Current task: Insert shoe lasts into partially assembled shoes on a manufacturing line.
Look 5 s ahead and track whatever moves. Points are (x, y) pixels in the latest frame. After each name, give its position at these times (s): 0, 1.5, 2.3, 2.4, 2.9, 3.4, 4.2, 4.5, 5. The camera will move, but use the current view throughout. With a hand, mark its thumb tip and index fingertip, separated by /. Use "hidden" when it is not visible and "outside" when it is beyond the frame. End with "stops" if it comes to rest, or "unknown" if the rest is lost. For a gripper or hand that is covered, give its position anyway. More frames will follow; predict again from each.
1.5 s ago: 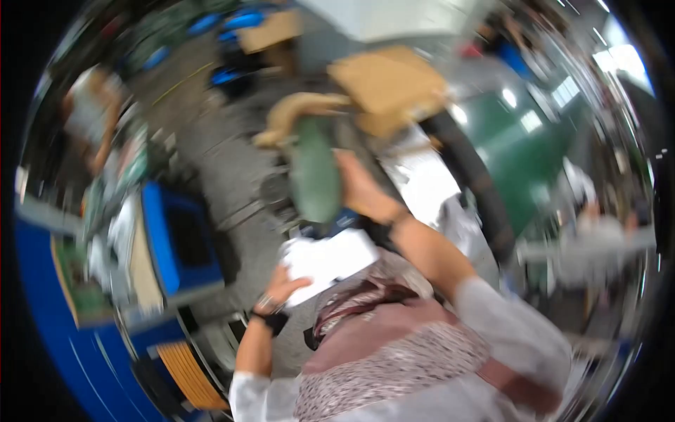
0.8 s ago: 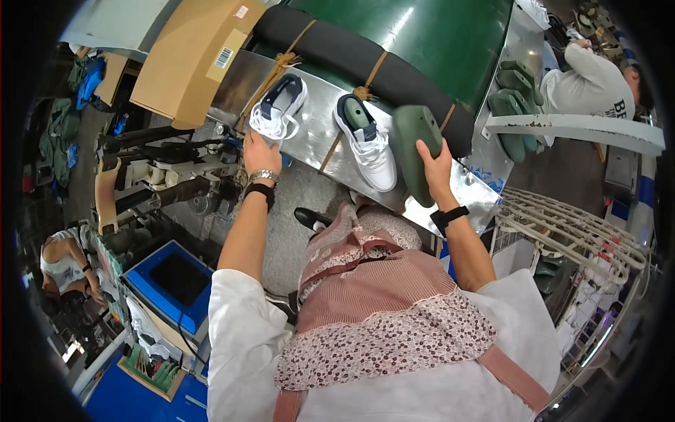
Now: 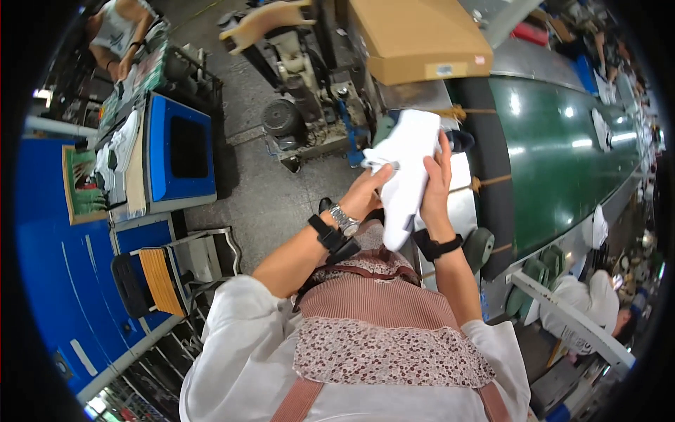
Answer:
white sneaker with navy heel: (454, 142) (454, 142) (454, 142) (454, 142) (454, 142) (454, 142) (417, 137) (431, 136) (538, 180)
white sneaker with navy heel: (406, 174) (331, 108) (283, 240) (291, 231) (438, 209) (436, 227) (400, 186) (394, 170) (511, 187)
green shoe last: (384, 129) hidden (291, 111) (344, 105) (477, 284) (495, 273) (495, 273) (495, 273) (472, 300)
left hand: (386, 161)/(400, 168) (293, 107)/(331, 96) (248, 242)/(262, 206) (261, 237)/(265, 207) (446, 221)/(444, 190) (464, 244)/(468, 213) (421, 188)/(430, 150) (428, 177)/(432, 150) (529, 198)/(549, 202)
right hand: (428, 159)/(435, 136) (283, 108)/(305, 53) (288, 111)/(313, 85) (333, 141)/(390, 85) (472, 287)/(491, 291) (504, 234)/(505, 221) (448, 148)/(455, 131) (454, 150)/(457, 145) (453, 257)/(465, 254)

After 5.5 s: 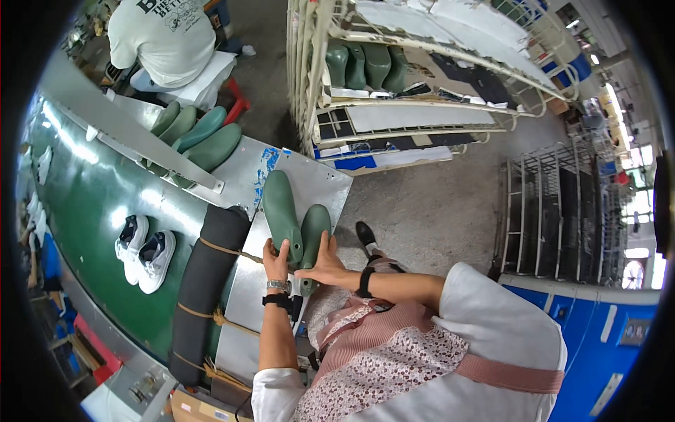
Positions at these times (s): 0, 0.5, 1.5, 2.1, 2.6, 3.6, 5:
green shoe last: (314, 237) (458, 169) (391, 66) (391, 66) (391, 66) (391, 66) hidden
green shoe last: (282, 216) (414, 159) (338, 60) (338, 60) (338, 60) (338, 60) hidden
green shoe last: (162, 121) (162, 121) (162, 121) (164, 131) (172, 186) (233, 296) hidden
green shoe last: (178, 127) (178, 127) (178, 127) (178, 127) (176, 160) (193, 241) (423, 73)
left hand: (283, 240)/(276, 238) (407, 201)/(381, 183) (178, 204)/(164, 192) (170, 165)/(158, 140) (154, 181)/(166, 188) (196, 266)/(210, 252) (447, 138)/(440, 122)
right hand: (298, 275)/(328, 232) (448, 199)/(437, 160) (322, 187)/(308, 168) (167, 200)/(166, 167) (169, 191)/(174, 161) (210, 246)/(192, 220) (448, 68)/(445, 61)

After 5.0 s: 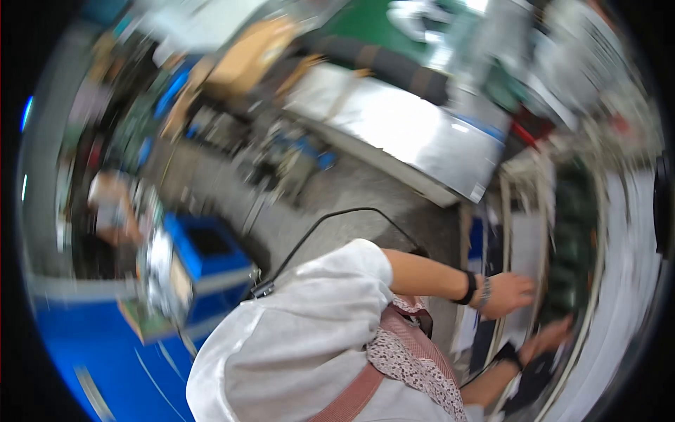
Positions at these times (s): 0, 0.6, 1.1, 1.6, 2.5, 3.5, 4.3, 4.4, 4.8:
white sneaker with navy heel: hidden (159, 263) (159, 263) (164, 288) (200, 231) (228, 117) (227, 116) (224, 123) (225, 116)
white sneaker with navy heel: hidden (158, 252) (158, 252) (160, 256) (262, 112) (353, 98) stops
green shoe last: hidden (151, 277) (151, 279) (156, 299) (179, 231) (200, 119) hidden hidden hidden
green shoe last: hidden (151, 269) (151, 269) (152, 265) (249, 105) hidden hidden hidden hidden
left hand: (506, 299)/(523, 290) (195, 276)/(184, 277) (160, 257)/(159, 265) (169, 284)/(168, 290) (193, 243)/(188, 246) (219, 134)/(219, 134) (225, 140)/(233, 125) (221, 136)/(233, 115) (220, 130)/(235, 110)
right hand: (568, 314)/(573, 314) (241, 174)/(236, 164) (168, 235)/(162, 227) (165, 255)/(156, 246) (264, 122)/(273, 97) (211, 105)/(218, 97) (206, 130)/(194, 105) (207, 129)/(195, 106) (205, 124)/(190, 102)

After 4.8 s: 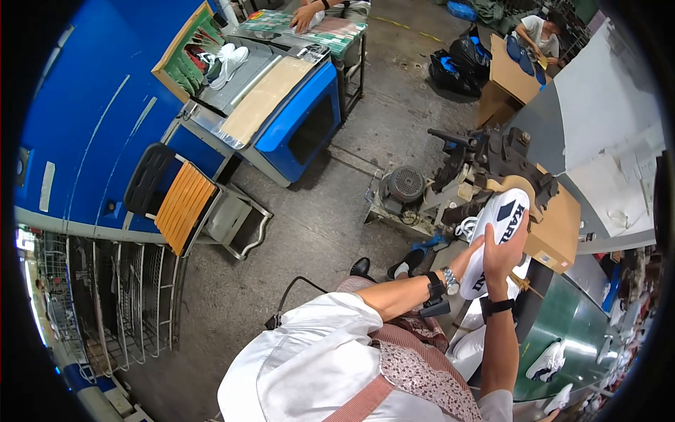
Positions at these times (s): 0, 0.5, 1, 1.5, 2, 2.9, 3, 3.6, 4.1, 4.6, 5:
white sneaker with navy heel: (494, 241) (449, 262) (407, 259) (498, 293) stops
white sneaker with navy heel: (467, 348) (467, 348) (467, 348) (467, 348) (481, 348) (493, 231) (495, 231) (487, 240) (449, 262) (391, 275) (487, 319)
green shoe last: hidden (496, 216) (512, 269) (457, 384) stops
green shoe last: hidden hidden (505, 330) (505, 330) (504, 325) hidden hidden hidden (487, 211) (493, 244) (480, 394)
left hand: (479, 233)/(496, 244) (429, 261)/(433, 264) (406, 271)/(400, 250) (477, 321)/(492, 298) (479, 348)/(476, 344) (480, 218)/(499, 227) (481, 216)/(500, 226) (468, 220)/(489, 230) (442, 252)/(450, 269) (392, 276)/(401, 258) (491, 327)/(503, 304)
right hand: (493, 227)/(528, 209) (500, 260)/(504, 249) (524, 286)/(510, 257) (454, 383)/(462, 391) (492, 366)/(495, 361) (487, 209)/(517, 201) (487, 212)/(517, 207) (482, 228)/(522, 220) (499, 275)/(499, 262) (503, 279)/(513, 253) (465, 395)/(477, 409)

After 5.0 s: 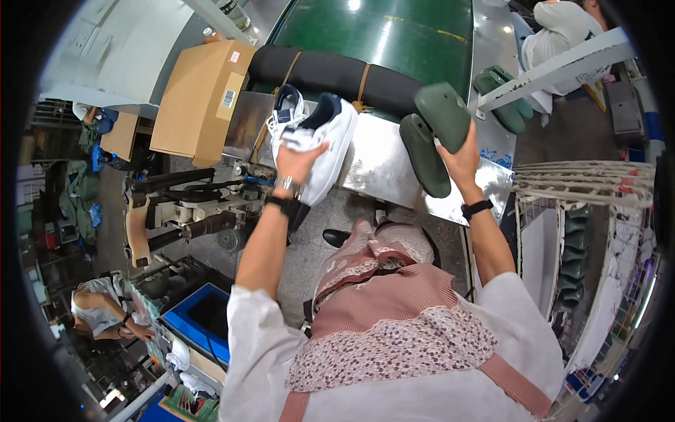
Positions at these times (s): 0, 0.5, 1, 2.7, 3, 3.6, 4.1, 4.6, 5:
white sneaker with navy heel: (285, 118) (290, 108) (428, 47) (439, 74) (440, 60) (436, 57) (432, 63) (422, 50) (427, 59)
white sneaker with navy heel: (322, 148) (311, 137) (371, 101) (372, 117) (388, 107) (406, 109) (389, 83) (383, 116) (391, 101)
green shoe last: (443, 116) (441, 154) hidden hidden hidden hidden hidden hidden hidden
left hand: (325, 147)/(299, 128) (314, 131)/(293, 132) (367, 67)/(373, 45) (363, 80)/(405, 91) (367, 74)/(404, 78) (385, 73)/(398, 66) (374, 81)/(392, 66) (373, 70)/(392, 66) (376, 75)/(394, 56)
right hand: (442, 144)/(469, 116) (450, 170)/(464, 151) (471, 71)/(465, 42) (454, 89)/(485, 88) (471, 64)/(479, 70) (437, 40)/(465, 23) (399, 55)/(416, 31) (415, 38)/(433, 29) (456, 36)/(463, 29)

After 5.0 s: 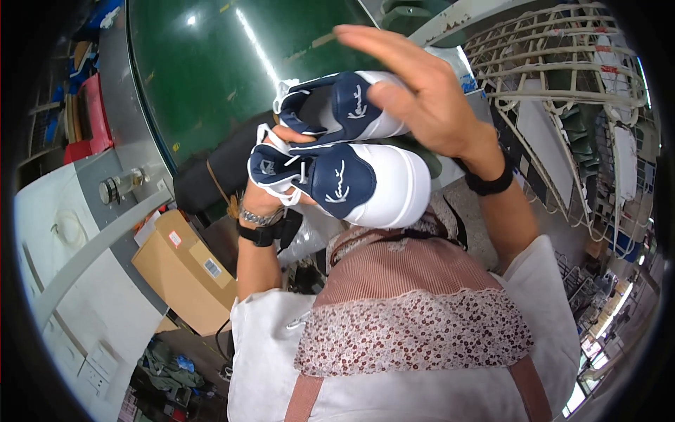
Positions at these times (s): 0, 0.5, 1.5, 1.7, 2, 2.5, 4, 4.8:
white sneaker with navy heel: (343, 108) (282, 24) (292, 14) stops
white sneaker with navy heel: (346, 181) (309, 57) (304, 40) stops
green shoe last: hidden (411, 158) (452, 204) (532, 225) (589, 210) (577, 169) hidden hidden
green shoe last: hidden (426, 136) (441, 146) (524, 189) (574, 178) (572, 149) hidden hidden
left hand: (319, 196)/(307, 137) (305, 64)/(300, 28) (464, 185)/(457, 169) (535, 227)/(539, 201) (587, 202)/(590, 180) (557, 210)/(558, 199) (364, 396)/(358, 399) (376, 391)/(365, 395)
right hand: (372, 88)/(366, 55) (378, 159)/(373, 136) (464, 199)/(469, 175) (536, 225)/(541, 207) (592, 215)/(595, 209) (591, 163)/(588, 156) (326, 398)/(319, 407) (338, 402)/(326, 411)

